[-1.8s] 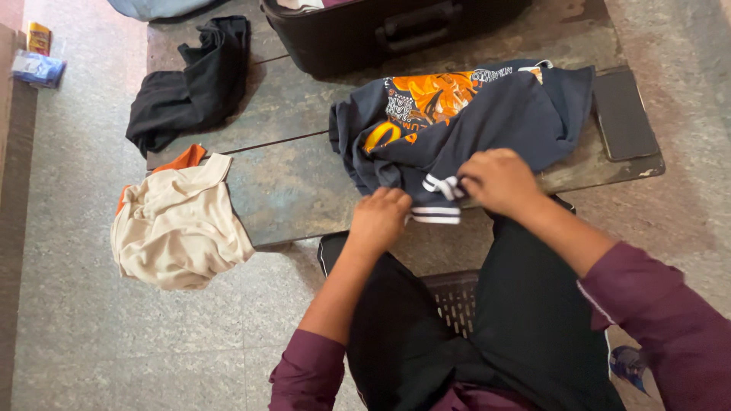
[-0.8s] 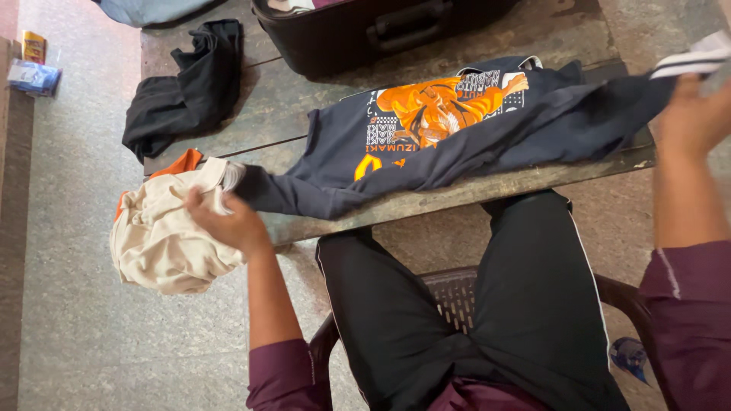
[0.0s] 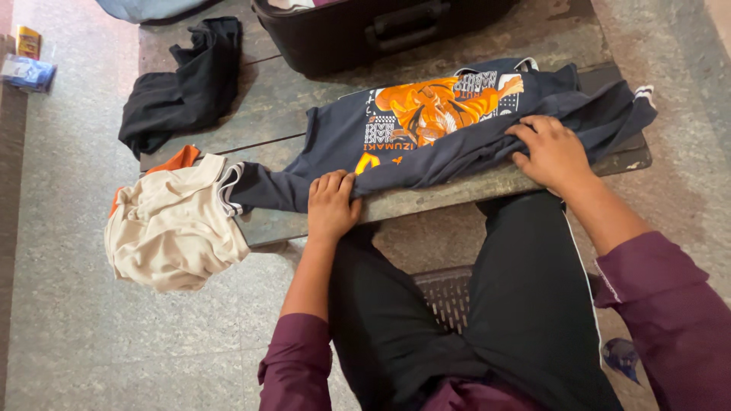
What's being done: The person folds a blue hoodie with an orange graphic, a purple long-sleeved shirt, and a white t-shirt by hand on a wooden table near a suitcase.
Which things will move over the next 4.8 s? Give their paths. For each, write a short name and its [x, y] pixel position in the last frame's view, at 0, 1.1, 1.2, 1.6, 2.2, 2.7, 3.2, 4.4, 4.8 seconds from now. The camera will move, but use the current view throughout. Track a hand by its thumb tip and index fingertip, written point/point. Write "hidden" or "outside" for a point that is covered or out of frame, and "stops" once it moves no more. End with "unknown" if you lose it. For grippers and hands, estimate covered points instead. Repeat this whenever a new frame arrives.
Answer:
blue hoodie with orange graphic: [440, 135] [439, 132] [439, 132] [439, 132] [439, 132] [439, 132] [439, 132] [369, 101] [384, 98]
left hand: [359, 199]/[352, 174] [355, 198]/[330, 174] [352, 199]/[329, 173] [353, 200]/[329, 174] [354, 200]/[328, 175] [355, 201]/[327, 175] [355, 200]/[327, 174] [166, 54]/[162, 72] [262, 182]/[258, 181]
right hand: [515, 158]/[512, 131] [516, 161]/[513, 128] [516, 161]/[513, 128] [513, 161]/[511, 128] [512, 161]/[511, 128] [512, 160]/[510, 128] [511, 160]/[509, 127] [517, 43]/[502, 25] [511, 108]/[498, 92]

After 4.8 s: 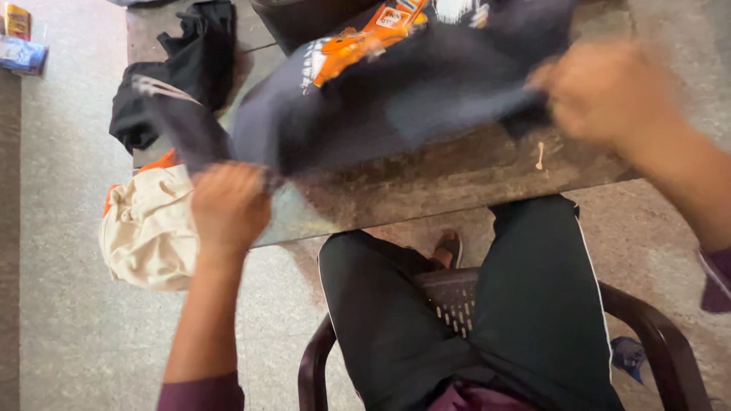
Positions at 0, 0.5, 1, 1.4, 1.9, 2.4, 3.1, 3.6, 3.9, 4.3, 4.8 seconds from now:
blue hoodie with orange graphic: [394, 91] [414, 107] [414, 107] [414, 107] [414, 107] [414, 107] [414, 107] [414, 107] [414, 107] [414, 107] [412, 122]
left hand: [260, 184]/[255, 183] [387, 135]/[368, 106] [379, 151]/[365, 133] [374, 150]/[363, 133] [370, 150]/[359, 133] [370, 151]/[360, 135] [368, 153]/[359, 137] [367, 155]/[359, 137] [366, 153]/[358, 138] [367, 150]/[355, 132] [367, 175]/[351, 147]
right hand: [540, 111]/[526, 90] [432, 136]/[435, 85] [447, 139]/[448, 109] [453, 144]/[456, 121] [458, 149]/[459, 126] [458, 149]/[460, 127] [431, 150]/[443, 120] [437, 131]/[459, 94] [448, 151]/[470, 117] [450, 153]/[468, 119] [455, 165]/[471, 124]

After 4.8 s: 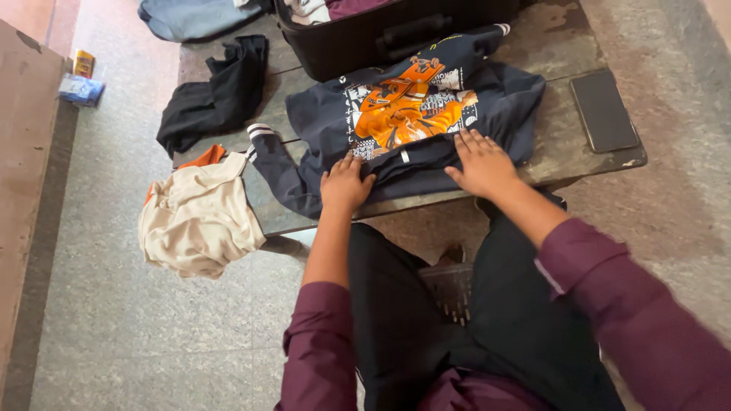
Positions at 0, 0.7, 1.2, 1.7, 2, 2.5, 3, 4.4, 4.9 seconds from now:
left hand: [373, 177]/[359, 155] [373, 202]/[356, 177] [374, 192]/[357, 174] [369, 190]/[357, 172] [369, 189]/[357, 173] [368, 190]/[356, 173] [369, 190]/[356, 173] [368, 190]/[356, 173] [368, 195]/[361, 188]
right hand: [449, 166]/[460, 131] [414, 189]/[416, 154] [464, 142]/[471, 121] [469, 144]/[472, 130] [467, 144]/[471, 131] [468, 144]/[471, 131] [467, 144]/[470, 132] [450, 143]/[466, 117] [451, 156]/[466, 130]

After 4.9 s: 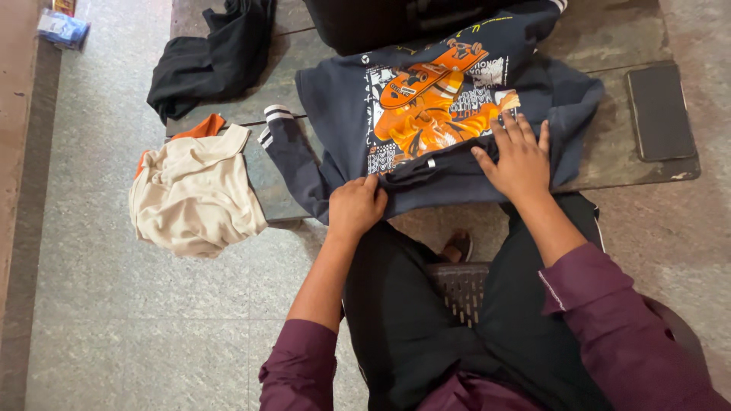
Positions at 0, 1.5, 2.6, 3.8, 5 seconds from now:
blue hoodie with orange graphic: [440, 120] [432, 114] [427, 114] [447, 142] [450, 145]
left hand: [381, 188]/[374, 179] [326, 95]/[293, 88] [321, 102]/[300, 93] [363, 176]/[333, 159] [373, 203]/[330, 162]
right hand: [476, 150]/[496, 120] [526, 51]/[564, 26] [533, 44]/[546, 33] [533, 137]/[552, 101] [536, 160]/[551, 115]

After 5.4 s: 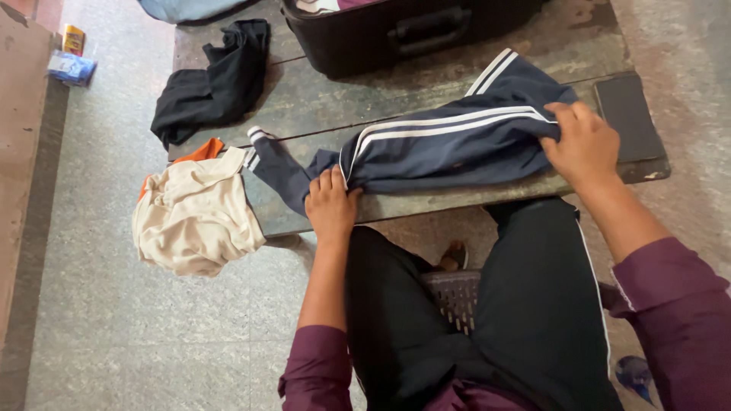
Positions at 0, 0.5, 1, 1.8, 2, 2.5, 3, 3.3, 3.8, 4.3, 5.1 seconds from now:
blue hoodie with orange graphic: [440, 146] [443, 156] [438, 173] [442, 171] [440, 176] [442, 178] [436, 126] [437, 133] [442, 139] [433, 148] [325, 121]
left hand: [362, 195]/[337, 170] [337, 180]/[331, 176] [329, 197]/[337, 195] [357, 251]/[336, 243] [352, 252]/[341, 255] [348, 237]/[340, 255] [359, 164]/[346, 151] [355, 206]/[339, 183] [347, 205]/[338, 192] [353, 235]/[344, 221] [229, 85]/[206, 68]
right hand: [538, 138]/[550, 118] [542, 153]/[556, 144] [543, 176]/[547, 158] [558, 218]/[590, 199] [581, 196]/[587, 196] [555, 205]/[581, 218] [531, 109]/[530, 115] [511, 162]/[533, 132] [541, 161]/[550, 163] [539, 171]/[546, 154] [541, 145]/[567, 113]

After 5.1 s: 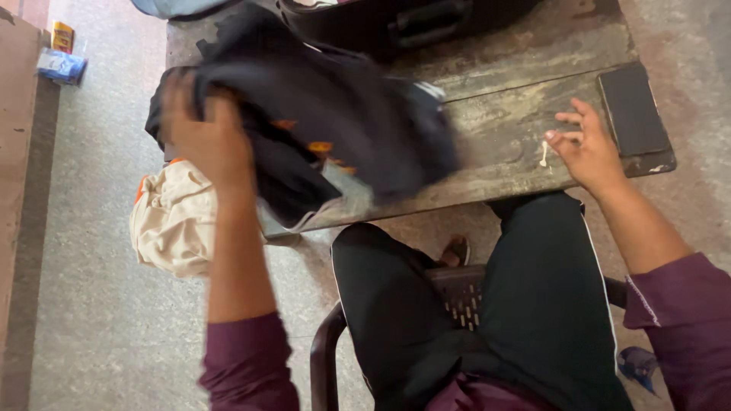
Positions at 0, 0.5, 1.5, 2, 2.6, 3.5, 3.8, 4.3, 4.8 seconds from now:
blue hoodie with orange graphic: [320, 120] [226, 154] stops
purple long-sleeved shirt: hidden hidden outside outside outside outside outside [377, 66] [383, 83]
left hand: [215, 89]/[188, 71] [273, 162]/[239, 139] outside outside outside [341, 3]/[324, 22] [349, 10]/[332, 27] [386, 144]/[376, 139] [400, 159]/[387, 173]
right hand: [548, 135]/[575, 100] [526, 147]/[545, 109] [526, 154]/[523, 133] [524, 152]/[522, 134] stops

